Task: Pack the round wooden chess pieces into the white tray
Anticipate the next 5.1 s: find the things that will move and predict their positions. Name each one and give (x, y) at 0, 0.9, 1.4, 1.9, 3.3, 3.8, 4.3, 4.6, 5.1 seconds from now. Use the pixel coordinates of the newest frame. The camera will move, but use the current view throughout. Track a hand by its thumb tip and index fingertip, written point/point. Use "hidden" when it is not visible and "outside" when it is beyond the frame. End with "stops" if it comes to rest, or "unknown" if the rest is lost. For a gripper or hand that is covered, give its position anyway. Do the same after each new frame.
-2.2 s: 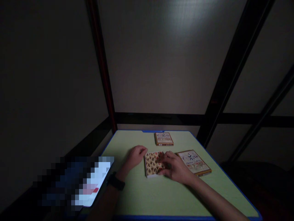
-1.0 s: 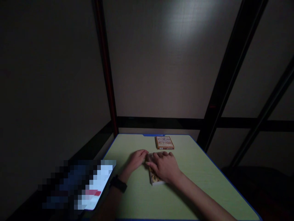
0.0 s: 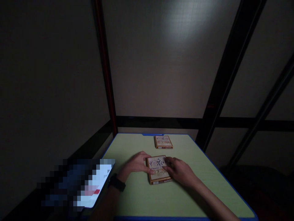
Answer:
printed Chinese chess box lid: (159, 169) (162, 157) (164, 148) (164, 139) (164, 158) (163, 160) (165, 157) stops
printed Chinese chess box lid: (163, 142) (163, 142) (163, 142) (163, 142) (166, 171) (164, 174) (167, 170) stops
left hand: (152, 174)/(152, 162) (154, 156)/(155, 153) (158, 145)/(156, 148) (157, 138)/(157, 141) (160, 172)/(160, 154) (158, 175)/(158, 164) unknown
right hand: (166, 167)/(164, 161) (169, 156)/(170, 149) (170, 146)/(169, 147) (169, 135)/(170, 141) (170, 166)/(169, 151) (169, 176)/(170, 155) (171, 171)/(171, 151) stops

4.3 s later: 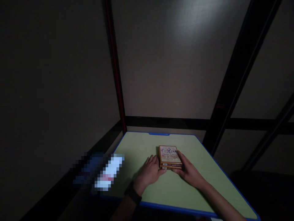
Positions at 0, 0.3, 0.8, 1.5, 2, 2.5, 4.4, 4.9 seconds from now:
printed Chinese chess box lid: (170, 155) (170, 155) (170, 155) (170, 155) (170, 156) (170, 156) (194, 160) (196, 162)
right hand: (175, 168)/(176, 150) (175, 169)/(176, 151) (175, 169)/(176, 151) (179, 157)/(177, 150) (180, 154)/(179, 152) (176, 149)/(177, 151) (198, 156)/(206, 161) (175, 172)/(163, 146)

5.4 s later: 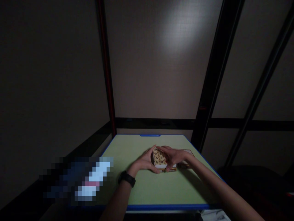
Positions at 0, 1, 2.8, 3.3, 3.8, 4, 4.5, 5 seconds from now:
white tray for small pieces: (160, 159) (154, 148) (131, 138) stops
small round wooden chess pieces: (160, 158) (154, 146) hidden hidden hidden hidden hidden hidden
left hand: (158, 174)/(155, 144) (142, 139)/(145, 139) (132, 137)/(128, 134) (136, 139)/(131, 134) stops
right hand: (168, 174)/(155, 148) (158, 159)/(150, 138) unknown

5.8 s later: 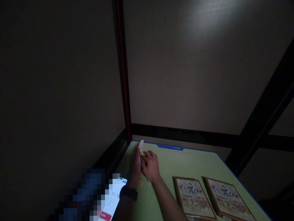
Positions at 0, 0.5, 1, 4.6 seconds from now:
white tray for small pieces: (141, 152) (144, 151) (140, 148) (186, 159)
left hand: (138, 148)/(141, 145) (145, 152)/(144, 145) (140, 149)/(140, 143) unknown
right hand: (143, 159)/(139, 157) (141, 166)/(137, 160) (138, 163)/(136, 156) (197, 175)/(191, 172)

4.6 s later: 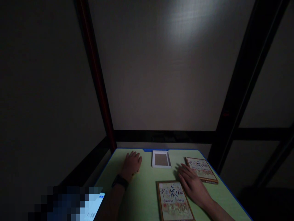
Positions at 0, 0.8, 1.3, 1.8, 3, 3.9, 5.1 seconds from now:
printed Chinese chess box lid: (201, 169) (201, 169) (201, 169) (199, 168) (187, 158) stops
printed Chinese chess box lid: (174, 200) (174, 200) (174, 200) (174, 200) (171, 188) (191, 168) (198, 175)
white tray for large pieces: hidden hidden hidden hidden (173, 212) (175, 203) (161, 202)
small round wooden chess pieces: hidden (123, 168) (125, 166) (130, 168) (130, 168) (130, 168) (132, 163)
large round wooden chess pieces: hidden hidden hidden hidden (172, 214) (175, 203) (159, 202)
right hand: (179, 176)/(174, 173) (179, 175)/(174, 174) outside/(165, 188) (186, 176)/(188, 162) (178, 217)/(167, 174) (202, 191)/(188, 161) outside/(154, 188)

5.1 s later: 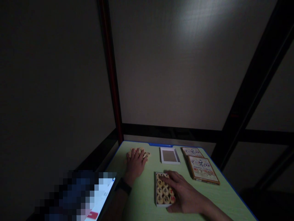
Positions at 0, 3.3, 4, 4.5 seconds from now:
white tray for large pieces: (166, 189) (151, 158) (149, 158) (135, 151)
small round wooden chess pieces: (139, 155) (133, 157) (133, 157) hidden
large round wooden chess pieces: (165, 189) hidden hidden (149, 165)
left hand: (145, 159)/(144, 151) (155, 162)/(148, 148) (153, 163)/(146, 149) (137, 154)/(131, 145)
right hand: (171, 215)/(159, 177) (149, 157)/(145, 153) (152, 164)/(148, 157) (140, 197)/(143, 170)

